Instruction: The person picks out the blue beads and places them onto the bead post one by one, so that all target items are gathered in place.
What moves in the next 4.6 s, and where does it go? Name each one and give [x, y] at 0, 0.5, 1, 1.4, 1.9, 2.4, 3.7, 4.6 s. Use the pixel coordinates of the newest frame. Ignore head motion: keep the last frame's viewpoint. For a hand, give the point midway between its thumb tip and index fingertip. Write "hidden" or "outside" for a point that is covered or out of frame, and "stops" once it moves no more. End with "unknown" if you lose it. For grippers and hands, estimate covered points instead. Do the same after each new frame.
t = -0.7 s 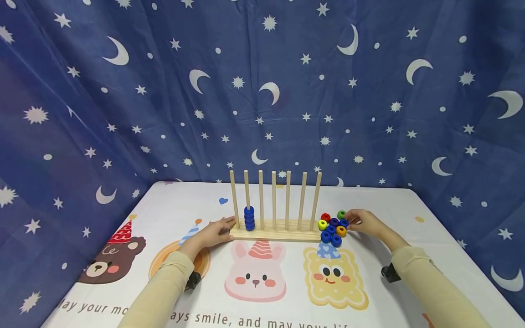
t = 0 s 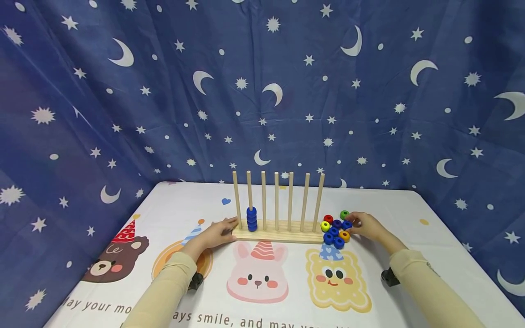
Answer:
blue bead: [346, 224] [346, 224] [347, 223] [349, 224] [349, 221] [347, 223] [313, 221] [287, 208]
right hand: [345, 227] [345, 227] [345, 227] [348, 227] [347, 224] [344, 224] [310, 220] [285, 208]

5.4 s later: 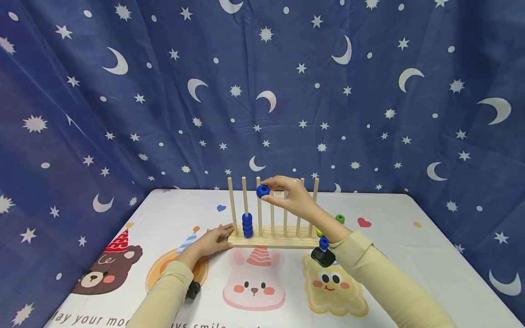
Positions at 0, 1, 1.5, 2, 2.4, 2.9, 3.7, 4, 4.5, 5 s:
blue bead: [262, 191] [247, 169] [245, 171] [243, 175] [246, 211] stops
right hand: [261, 192] [244, 171] [242, 172] [240, 176] [242, 176] [244, 175] [268, 188] [283, 196] [297, 209] [311, 222]

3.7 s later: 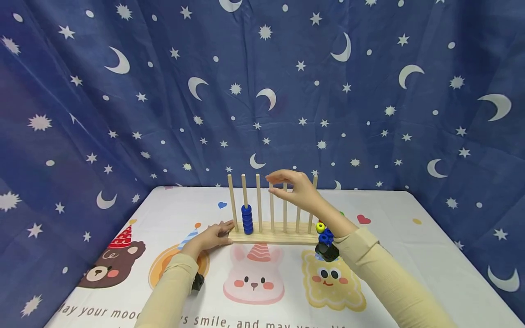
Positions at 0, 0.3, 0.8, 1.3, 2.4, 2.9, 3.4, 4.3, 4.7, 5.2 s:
right hand: [267, 185] [282, 193] [295, 205] [310, 219] [330, 238] [331, 242] [332, 243] stops

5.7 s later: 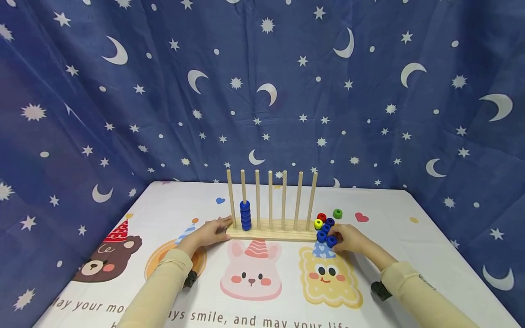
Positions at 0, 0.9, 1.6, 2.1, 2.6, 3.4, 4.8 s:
blue bead: [331, 241] [332, 239] [328, 240] [321, 242] [310, 236] [299, 227] [267, 202]
right hand: [329, 244] [331, 243] [324, 243] [318, 245] [306, 238] [295, 229] [266, 203]

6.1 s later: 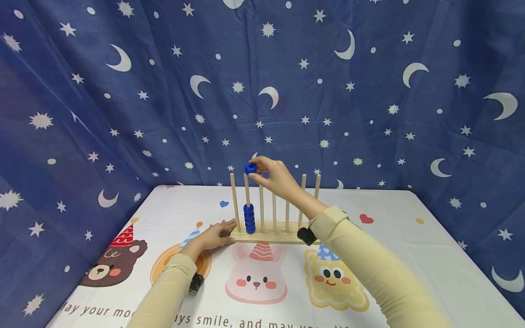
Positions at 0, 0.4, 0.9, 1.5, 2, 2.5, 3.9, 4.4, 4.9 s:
blue bead: [250, 169] [246, 168] [246, 169] [246, 183] [248, 202] stops
right hand: [249, 170] [243, 169] [244, 171] [243, 174] [242, 174] [240, 170] [280, 184] [302, 202] [310, 216]

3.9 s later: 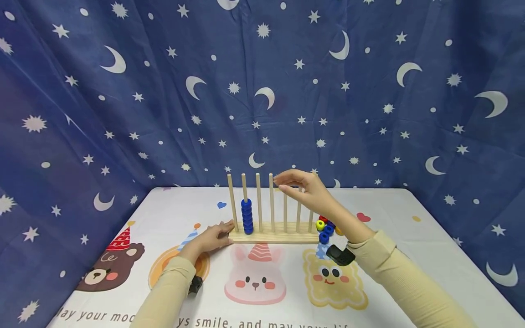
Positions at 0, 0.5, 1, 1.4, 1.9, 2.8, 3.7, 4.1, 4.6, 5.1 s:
right hand: [277, 184] [299, 202] [308, 215] [315, 220] [322, 219] [329, 225] [326, 230] [325, 233] [326, 228] [323, 222]

